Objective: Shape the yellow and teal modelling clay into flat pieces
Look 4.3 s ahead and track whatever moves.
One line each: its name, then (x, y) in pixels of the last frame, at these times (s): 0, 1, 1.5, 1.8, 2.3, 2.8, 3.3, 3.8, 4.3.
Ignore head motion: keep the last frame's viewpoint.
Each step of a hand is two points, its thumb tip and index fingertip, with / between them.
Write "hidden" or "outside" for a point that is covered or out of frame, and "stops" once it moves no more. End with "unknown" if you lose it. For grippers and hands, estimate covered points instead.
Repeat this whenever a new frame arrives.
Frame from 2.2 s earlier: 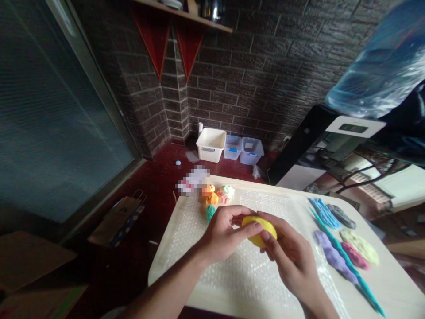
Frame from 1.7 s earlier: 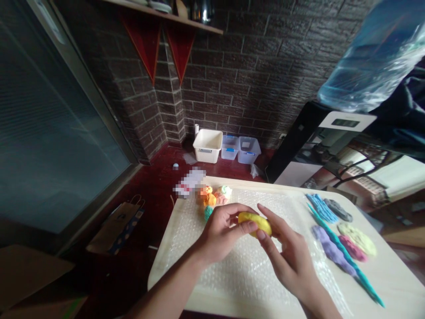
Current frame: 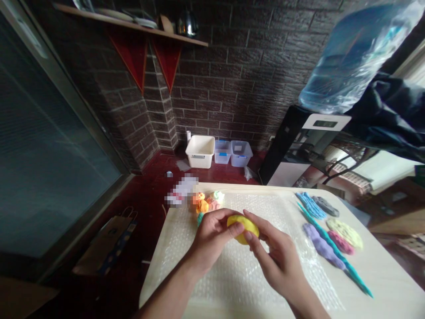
yellow modelling clay: (243, 229) (244, 228) (243, 229) (245, 227) (246, 236) (245, 238) (248, 238) (247, 231) (247, 231)
left hand: (245, 224)/(245, 218) (246, 225)/(244, 218) (245, 223)/(242, 216) (246, 224)/(245, 218) (252, 230)/(254, 226) (250, 230)/(250, 227) (250, 231)/(254, 223) (249, 227)/(247, 212) (247, 226)/(249, 218)

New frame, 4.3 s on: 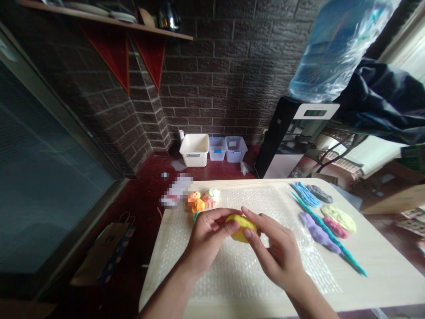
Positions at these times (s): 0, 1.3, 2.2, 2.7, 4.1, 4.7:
left hand: (240, 221)/(243, 213) (238, 218)/(239, 211) (237, 215)/(238, 209) (235, 211)/(235, 206) stops
right hand: (247, 232)/(240, 210) (245, 227)/(238, 215) (247, 230)/(239, 212) (246, 230)/(242, 205) (243, 231)/(238, 206) (240, 232)/(233, 204)

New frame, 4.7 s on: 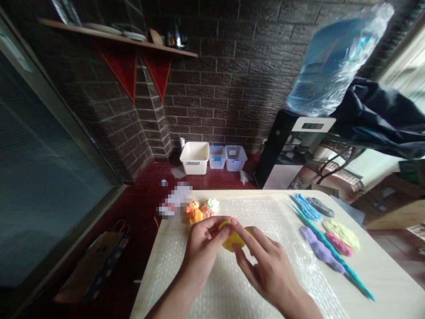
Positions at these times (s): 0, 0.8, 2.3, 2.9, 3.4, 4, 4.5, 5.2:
right hand: (239, 247)/(232, 216) (240, 246)/(236, 222) (235, 248)/(236, 214) (238, 245)/(240, 213) (243, 243)/(239, 216) (242, 245)/(235, 218) (240, 247)/(233, 220) (241, 246)/(238, 220)

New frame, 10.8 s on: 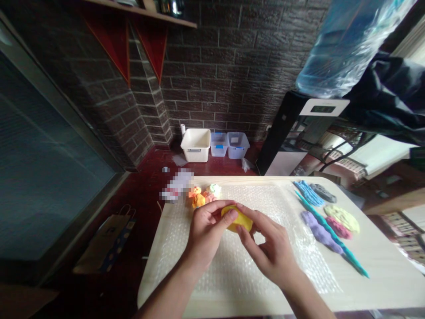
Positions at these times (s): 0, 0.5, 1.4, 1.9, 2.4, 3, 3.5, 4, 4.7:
right hand: (240, 230)/(235, 207) (242, 226)/(241, 202) (242, 225)/(241, 201) (243, 225)/(240, 205) (242, 225)/(239, 208) (244, 227)/(236, 206) (246, 223)/(245, 201) (244, 224)/(240, 204) (246, 224)/(243, 200)

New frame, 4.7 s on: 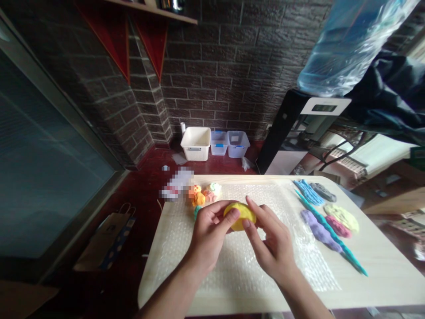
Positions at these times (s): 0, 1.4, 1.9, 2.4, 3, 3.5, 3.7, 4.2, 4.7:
left hand: (242, 208)/(245, 203) (239, 208)/(240, 204) (243, 212)/(242, 207) (241, 208)/(241, 203) (241, 208)/(242, 204) (239, 207)/(239, 204) (239, 208)/(239, 205) (236, 206)/(236, 204) (237, 209)/(238, 210)
right hand: (247, 222)/(245, 199) (247, 223)/(244, 200) (246, 223)/(240, 204) (243, 225)/(242, 201) (243, 227)/(241, 201) (241, 225)/(241, 203) (241, 227)/(239, 204) (244, 224)/(236, 203) (243, 222)/(237, 207)

